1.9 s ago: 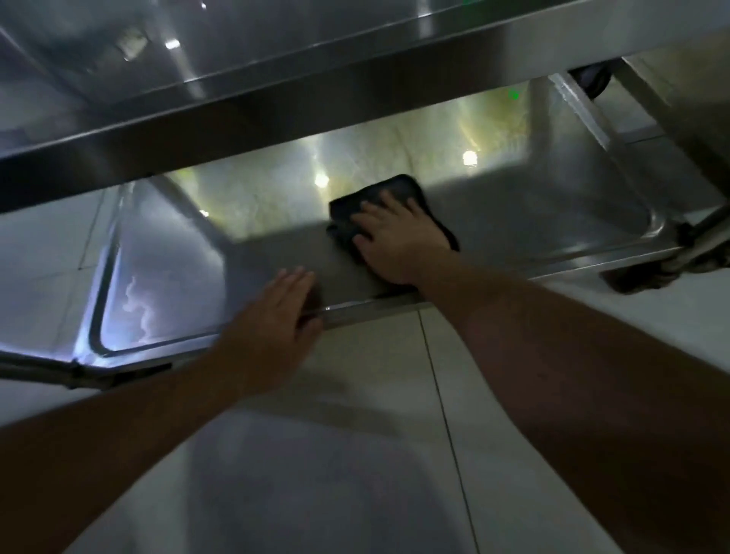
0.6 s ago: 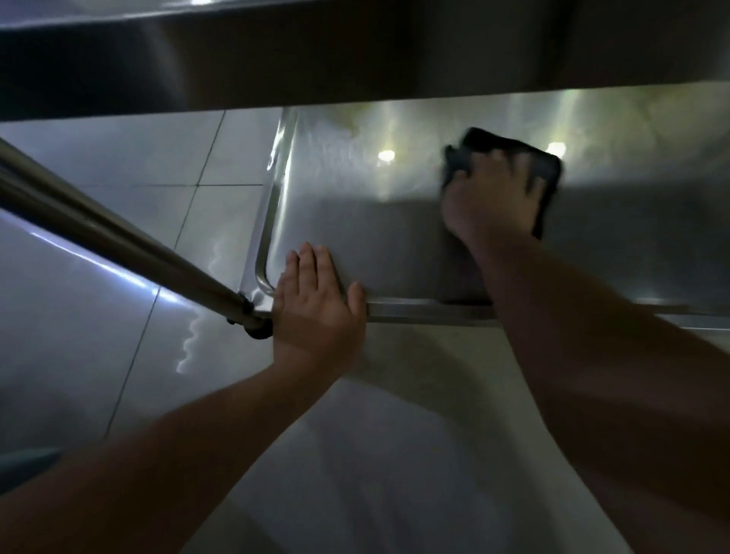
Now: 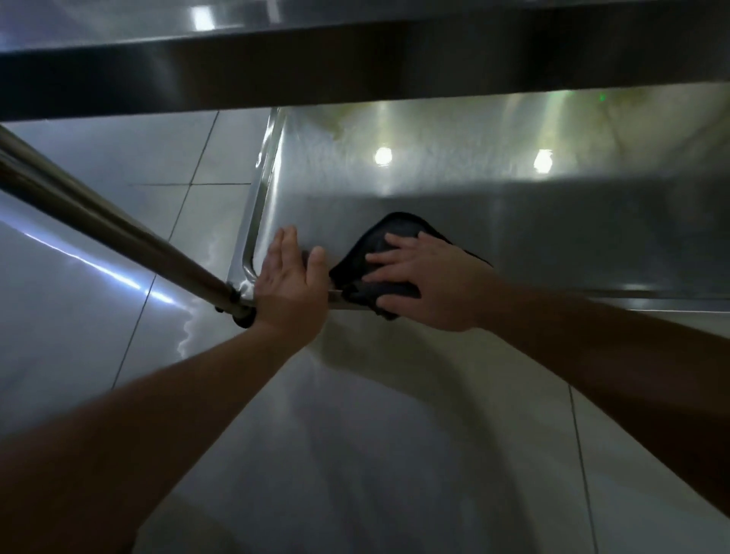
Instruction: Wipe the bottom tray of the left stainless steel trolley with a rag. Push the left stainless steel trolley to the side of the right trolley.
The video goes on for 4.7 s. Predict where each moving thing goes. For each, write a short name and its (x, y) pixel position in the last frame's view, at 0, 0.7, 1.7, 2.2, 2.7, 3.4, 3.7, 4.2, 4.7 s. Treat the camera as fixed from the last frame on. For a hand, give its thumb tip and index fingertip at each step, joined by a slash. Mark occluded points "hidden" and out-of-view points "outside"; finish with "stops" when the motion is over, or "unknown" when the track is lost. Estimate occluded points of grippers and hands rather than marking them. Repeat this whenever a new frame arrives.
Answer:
dark rag: (394, 254) (694, 270) (681, 244) (659, 358) hidden hidden hidden hidden hidden
left hand: (315, 248)/(289, 224) (532, 289)/(511, 240) (573, 317)/(551, 258) (568, 399)/(550, 317) unknown
right hand: (377, 296)/(363, 276) (690, 312)/(654, 280) (630, 288)/(626, 235) (726, 409)/(641, 340) unknown

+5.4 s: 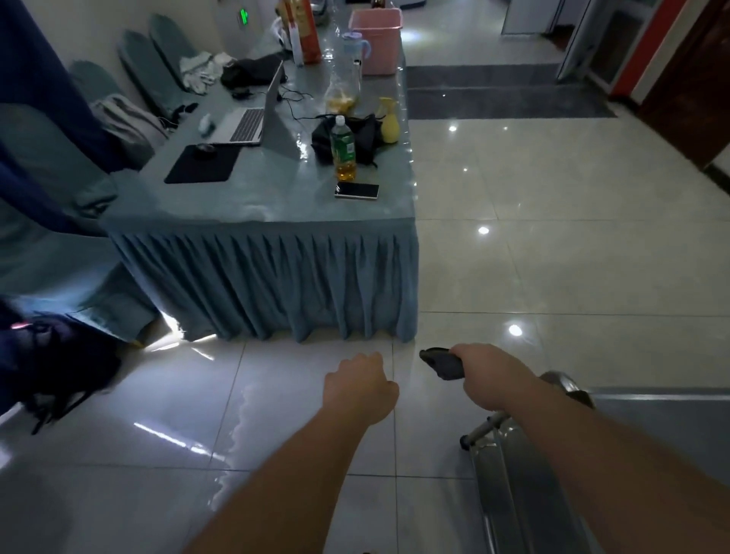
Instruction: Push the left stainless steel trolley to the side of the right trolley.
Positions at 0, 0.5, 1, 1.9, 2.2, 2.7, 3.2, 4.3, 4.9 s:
dark rag: (444, 363) (455, 278) (467, 222) (627, 203) (686, 208) outside outside (699, 363) (651, 427)
left hand: (387, 378)/(378, 364) (401, 285)/(386, 276) (420, 212)/(414, 213) (577, 169)/(578, 167) (648, 177)/(648, 179) outside outside (728, 346)/(729, 359) (677, 417)/(681, 427)
right hand: (474, 378)/(453, 366) (481, 285)/(463, 283) (487, 229)/(475, 228) (641, 213)/(632, 212) (694, 217)/(688, 216) outside outside (684, 351)/(686, 366) (641, 419)/(644, 430)

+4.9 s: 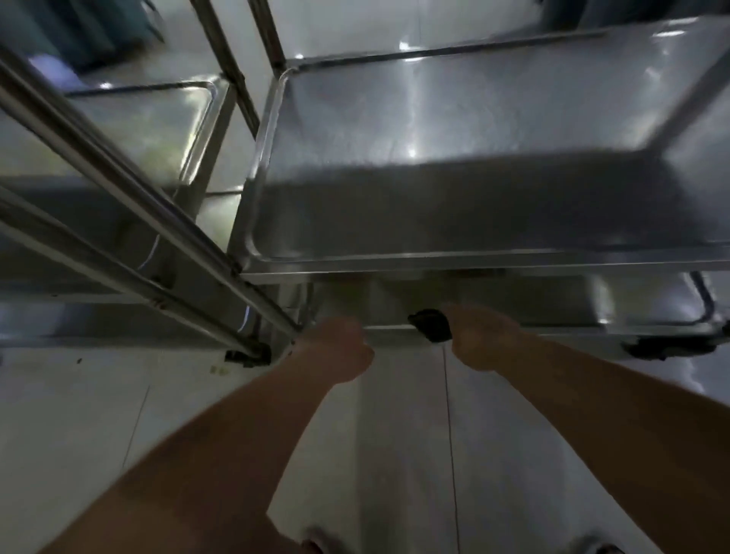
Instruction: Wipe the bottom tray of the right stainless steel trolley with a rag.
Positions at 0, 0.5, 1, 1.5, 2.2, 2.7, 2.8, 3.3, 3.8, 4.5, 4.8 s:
dark rag: (431, 324) (393, 306) (348, 295) (320, 287) (319, 288) (346, 216) (338, 218) (331, 305) (323, 243) (380, 309) (424, 309)
left hand: (365, 345)/(355, 334) (366, 341)/(355, 331) (320, 359)/(319, 356) (301, 315)/(293, 312) (295, 310)/(292, 315) (295, 313)/(290, 318) (294, 313)/(289, 320) (295, 316)/(290, 320) (296, 312)/(290, 321) (300, 314)/(295, 319) (348, 376)/(341, 379)
right hand: (453, 335)/(446, 320) (402, 320)/(398, 307) (370, 302)/(356, 283) (305, 310)/(301, 289) (315, 304)/(307, 287) (332, 228)/(333, 209) (324, 231)/(323, 215) (319, 330)/(311, 316) (307, 258)/(305, 242) (378, 337)/(367, 319) (427, 335)/(412, 318)

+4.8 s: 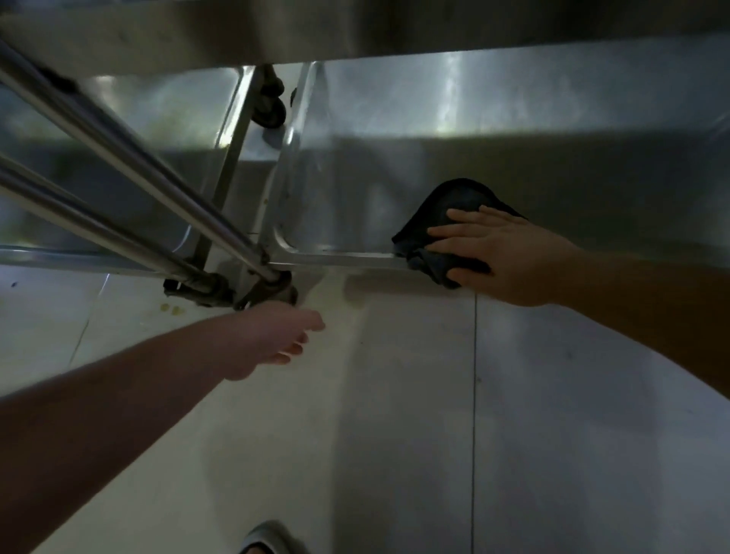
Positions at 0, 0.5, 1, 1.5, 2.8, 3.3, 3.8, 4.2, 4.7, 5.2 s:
dark rag: (449, 226) (591, 231) outside outside outside outside outside outside (639, 168) (595, 163)
left hand: (321, 325)/(313, 329) (507, 308)/(502, 281) (612, 321)/(632, 244) (626, 326)/(655, 247) (629, 333)/(651, 252) (616, 336)/(642, 253) (627, 334)/(652, 251) (628, 337)/(656, 252) (621, 334)/(664, 251) (394, 242)/(364, 204)
right hand: (450, 268)/(428, 243) (591, 274)/(553, 245) outside/(699, 252) outside outside outside outside outside (619, 200)/(601, 172) (560, 175)/(563, 149)

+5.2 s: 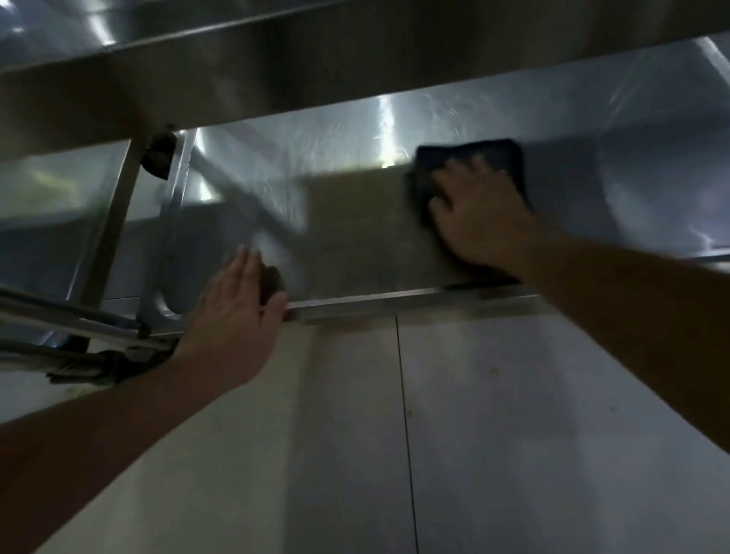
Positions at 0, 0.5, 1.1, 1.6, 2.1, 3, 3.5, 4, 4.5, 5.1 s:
dark rag: (468, 183) (518, 158) (400, 241) (309, 157) (474, 177) (360, 185) (263, 249) (424, 227) (653, 183) (430, 221)
left hand: (278, 293)/(252, 254) (261, 278)/(239, 244) (259, 276)/(241, 242) (262, 276)/(239, 241) (260, 277)/(242, 242) (215, 276)/(193, 249) (214, 273)/(190, 247) (325, 278)/(304, 238) (422, 274)/(397, 231) (341, 268)/(334, 231)
right hand: (436, 199)/(440, 172) (485, 167)/(491, 143) (404, 279)/(381, 256) (283, 180)/(288, 162) (454, 195)/(452, 172) (334, 202)/(338, 178) (251, 284)/(242, 256) (414, 258)/(399, 229) (620, 195)/(621, 169) (405, 269)/(401, 219)

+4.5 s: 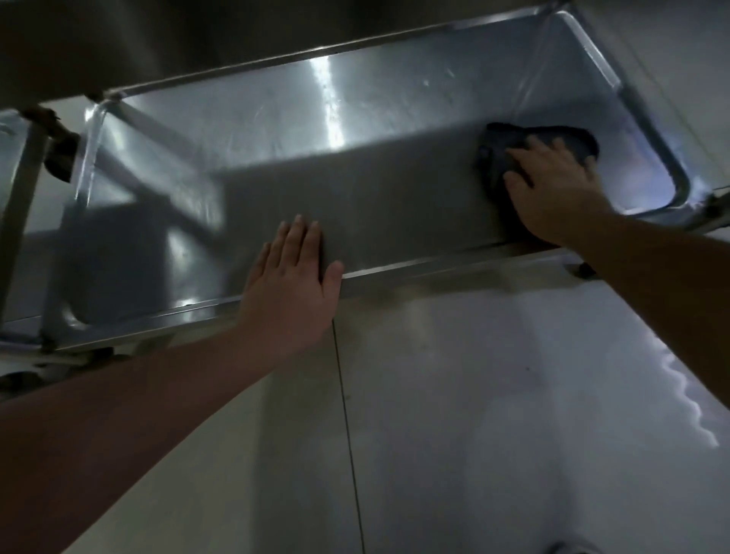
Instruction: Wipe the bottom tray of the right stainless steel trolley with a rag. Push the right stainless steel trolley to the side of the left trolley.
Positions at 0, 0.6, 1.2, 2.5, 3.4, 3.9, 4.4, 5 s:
dark rag: (536, 162) (337, 210) (301, 350) hidden hidden hidden hidden hidden
left hand: (334, 261)/(311, 222) (256, 262)/(249, 227) (173, 405)/(178, 345) unknown
right hand: (510, 175)/(512, 151) (313, 257)/(315, 210) (320, 384)/(301, 360) unknown

